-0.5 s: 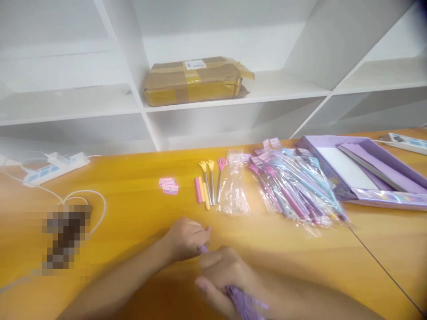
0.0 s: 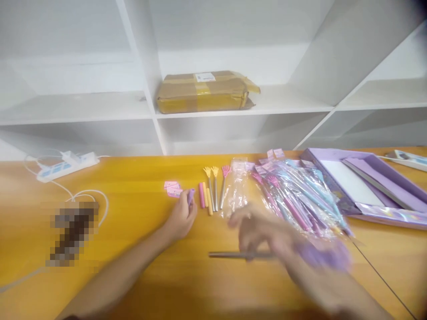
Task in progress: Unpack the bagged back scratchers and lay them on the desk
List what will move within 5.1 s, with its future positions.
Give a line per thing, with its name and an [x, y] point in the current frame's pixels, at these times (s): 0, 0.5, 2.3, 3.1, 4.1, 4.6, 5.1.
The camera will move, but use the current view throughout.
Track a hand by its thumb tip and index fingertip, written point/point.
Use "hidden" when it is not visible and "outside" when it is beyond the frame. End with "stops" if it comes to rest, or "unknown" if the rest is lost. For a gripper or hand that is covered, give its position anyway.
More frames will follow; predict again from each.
purple hand-shaped back scratcher: [280, 256] [225, 183] stops
blue back scratcher in clear bag: hidden hidden hidden [210, 235] [178, 247] [176, 243] [177, 243]
pink paper label: hidden hidden hidden [197, 187] [202, 212] stops
left hand: [193, 205]/[193, 196] [198, 207]/[203, 198] [194, 210]/[201, 198] [194, 198]/[193, 195] [209, 241]/[201, 232] [203, 210]/[194, 232] [204, 212]/[195, 233]
right hand: [266, 240]/[244, 252] [222, 173]/[225, 174] unknown

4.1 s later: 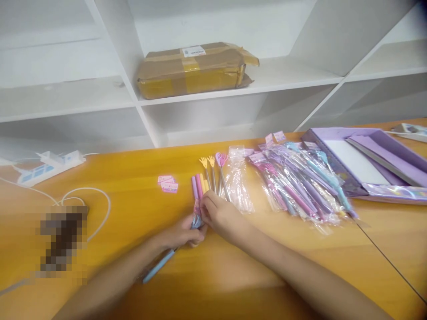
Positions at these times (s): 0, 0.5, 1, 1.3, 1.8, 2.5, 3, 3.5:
blue back scratcher in clear bag: [173, 249] [170, 246] [171, 247] [169, 248] [168, 250] [216, 213] [220, 206] [219, 201]
pink paper label: [198, 208] [198, 207] [200, 207] [205, 198] [166, 188] stops
left hand: [207, 240]/[198, 230] [198, 208]/[190, 231] [199, 210]/[191, 232] [199, 211]/[196, 232] [196, 218]/[195, 227] [197, 223]/[212, 230] [201, 216]/[200, 216] [201, 215]/[197, 214]
right hand: [202, 207]/[203, 212] [207, 201]/[207, 196] [213, 197]/[207, 205] [212, 188]/[213, 194] [176, 185]/[184, 191] [231, 161]/[239, 169] [248, 160]/[258, 172] [245, 159]/[255, 172]

